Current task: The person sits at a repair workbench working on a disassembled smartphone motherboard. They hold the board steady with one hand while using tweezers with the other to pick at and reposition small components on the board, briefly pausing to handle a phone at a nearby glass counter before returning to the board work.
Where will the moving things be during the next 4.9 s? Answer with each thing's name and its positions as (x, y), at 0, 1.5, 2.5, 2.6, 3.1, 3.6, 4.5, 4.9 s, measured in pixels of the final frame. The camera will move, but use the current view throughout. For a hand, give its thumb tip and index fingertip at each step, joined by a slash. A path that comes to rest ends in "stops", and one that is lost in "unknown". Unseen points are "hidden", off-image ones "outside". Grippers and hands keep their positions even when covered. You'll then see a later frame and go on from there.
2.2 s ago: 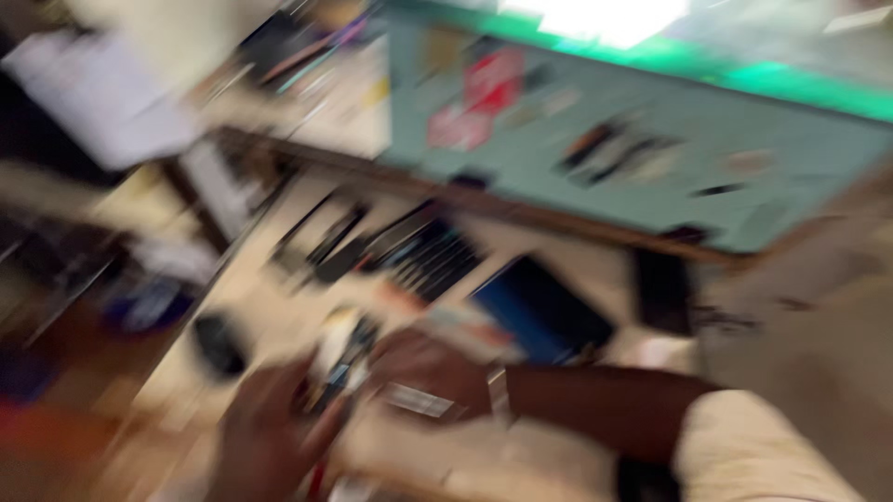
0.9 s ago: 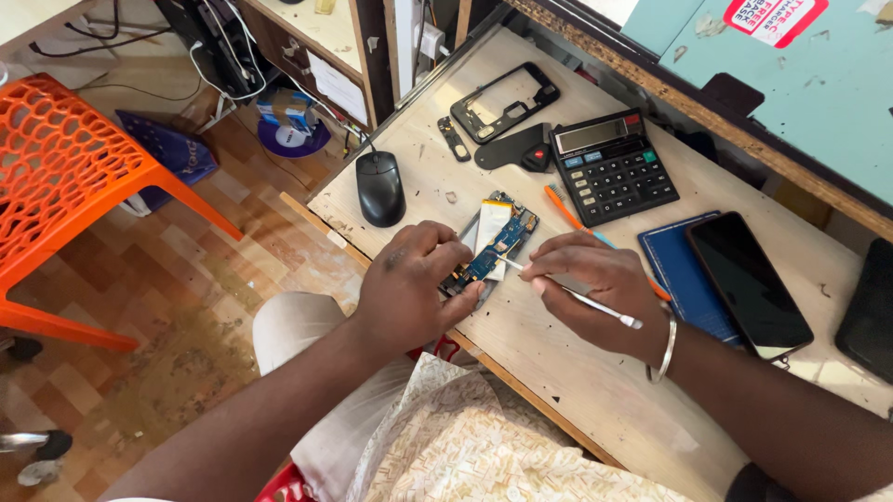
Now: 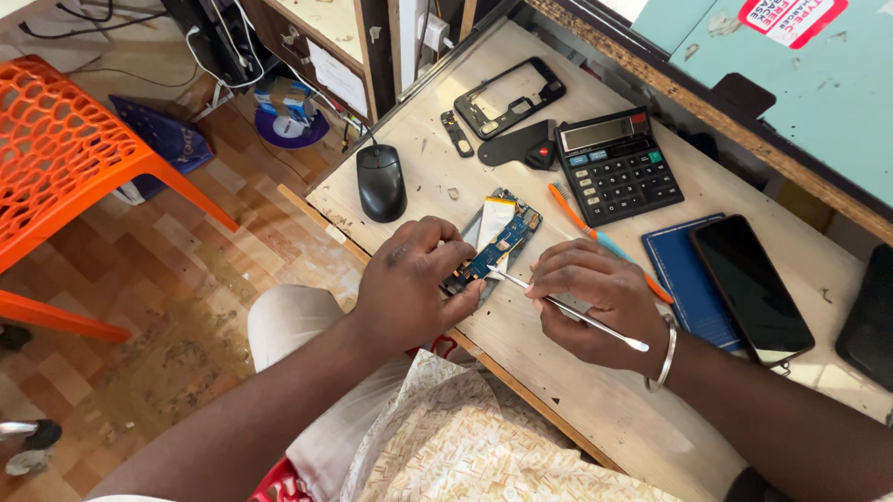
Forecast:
slim silver metal tweezers tool: (569, 310) (561, 294) (583, 262) (590, 264) (589, 258) (577, 254) (578, 252) (558, 286)
blue smartphone motherboard: (493, 252) (494, 239) (496, 237) (495, 236) (495, 236) (489, 232) stops
left hand: (478, 290)/(471, 256) (480, 275)/(473, 244) (482, 271)/(475, 240) (482, 271)/(475, 239) (479, 272)/(474, 241) (475, 267)/(470, 236) stops
right hand: (537, 304)/(533, 294) (532, 288)/(524, 277) (555, 248)/(549, 235) (557, 251)/(552, 241) (554, 241)/(547, 232) (544, 241)/(536, 232) (548, 234)/(541, 222) (532, 274)/(525, 264)

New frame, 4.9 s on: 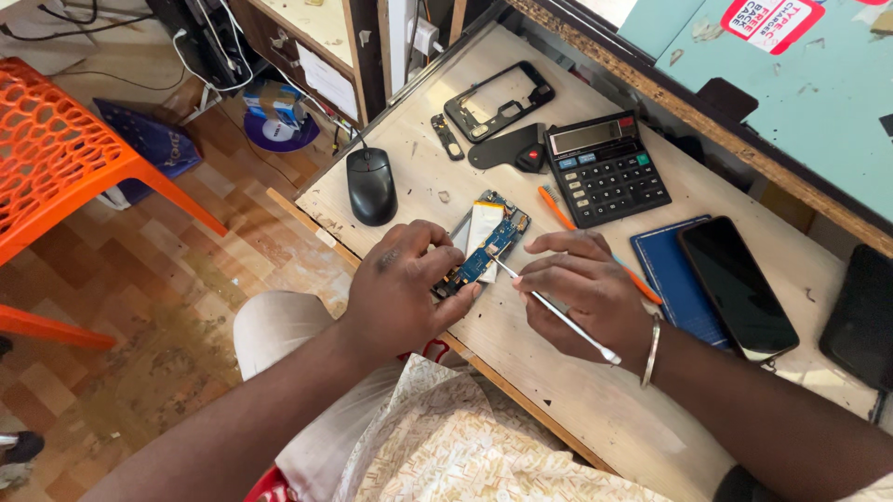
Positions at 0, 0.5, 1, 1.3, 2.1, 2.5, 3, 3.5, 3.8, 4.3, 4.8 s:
slim silver metal tweezers tool: (555, 310) (561, 313) (563, 308) (567, 313) (566, 307) (571, 308) (562, 320) (562, 315) (574, 315) (577, 311) (579, 307)
blue smartphone motherboard: (481, 255) (483, 255) (482, 255) (485, 253) (484, 249) (484, 248) (488, 251) (482, 252) (494, 256) (503, 256) (506, 253)
left hand: (474, 292)/(459, 262) (474, 292)/(462, 262) (473, 291)/(460, 261) (475, 290)/(463, 261) (474, 281)/(463, 255) (474, 281)/(463, 254) (476, 287)/(465, 257) (474, 287)/(460, 262) (484, 291)/(470, 265) (494, 294)/(477, 268) (498, 291)/(481, 265)
right hand: (528, 296)/(522, 287) (533, 295)/(533, 291) (535, 294)/(533, 287) (532, 298)/(533, 292) (537, 289)/(538, 286) (535, 289)/(535, 287) (533, 309)/(528, 302) (536, 300)/(525, 290) (547, 309)/(537, 297) (550, 304)/(541, 292) (551, 302)/(544, 287)

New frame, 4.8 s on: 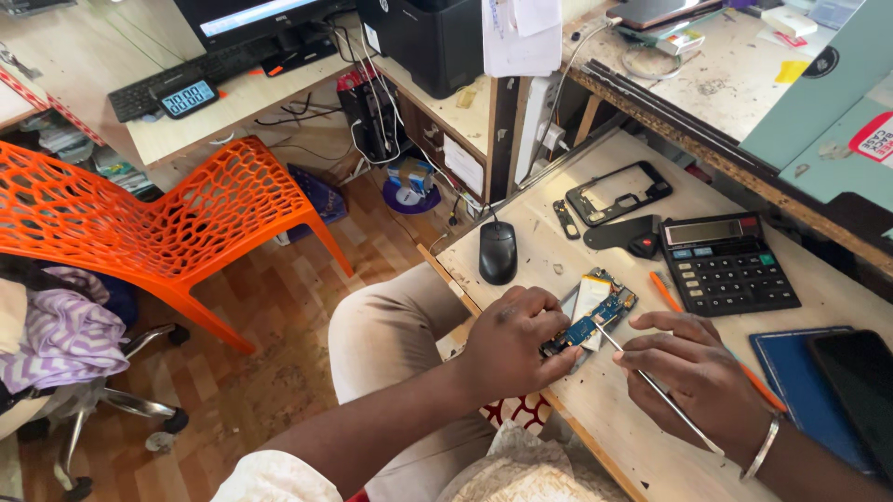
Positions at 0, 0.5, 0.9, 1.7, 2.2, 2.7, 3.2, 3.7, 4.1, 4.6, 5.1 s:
slim silver metal tweezers tool: (657, 388) (659, 387) (659, 388) (663, 387) (664, 387) (676, 387) (667, 388) (659, 385) (670, 390) stops

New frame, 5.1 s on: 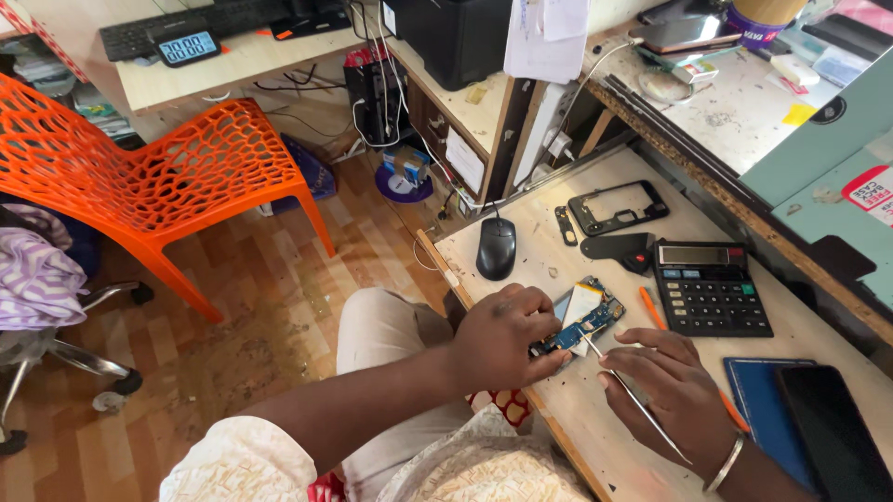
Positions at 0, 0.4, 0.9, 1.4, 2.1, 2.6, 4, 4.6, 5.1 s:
slim silver metal tweezers tool: (635, 397) (637, 405) (643, 385) (648, 374) (656, 383) (640, 391) (647, 390) (651, 390) (651, 382)
left hand: (564, 360)/(555, 333) (560, 364)/(551, 337) (550, 356)/(546, 330) (538, 357)/(542, 323) (530, 357)/(549, 335) (532, 363)/(550, 339) (541, 368)/(554, 344) stops
right hand: (606, 379)/(607, 360) (603, 382)/(604, 364) (614, 378)/(602, 354) (598, 354)/(600, 341) (600, 365)/(598, 355) (591, 381)/(586, 368) (598, 383)/(590, 374) (599, 380)/(592, 375) (598, 376)/(588, 365)

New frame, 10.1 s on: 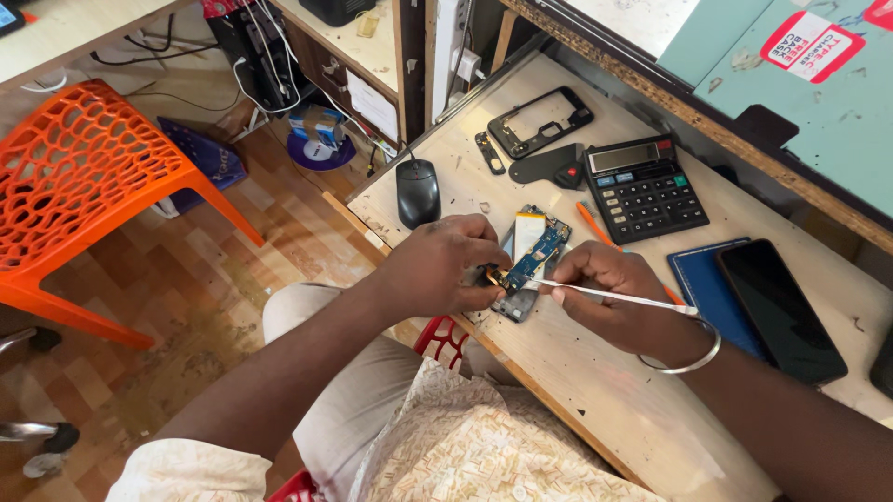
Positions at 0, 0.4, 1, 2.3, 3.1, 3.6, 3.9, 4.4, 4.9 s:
slim silver metal tweezers tool: (611, 294) (615, 301) (603, 300) (595, 307) (596, 311) (593, 304) (606, 308) (611, 300) (615, 301)
left hand: (498, 300)/(506, 270) (498, 301)/(504, 270) (497, 302)/(504, 273) (497, 302)/(504, 275) (495, 302)/(504, 275) (496, 303)/(505, 273) (489, 301)/(508, 266) (473, 286)/(507, 252) (495, 273)/(498, 268)
right hand: (559, 296)/(559, 284) (557, 300)/(562, 289) (555, 297)/(558, 288) (554, 305)/(553, 293) (548, 313)/(545, 299) (550, 297)/(549, 285) (556, 309)/(554, 293) (554, 293)/(547, 279) (551, 293)/(542, 279)

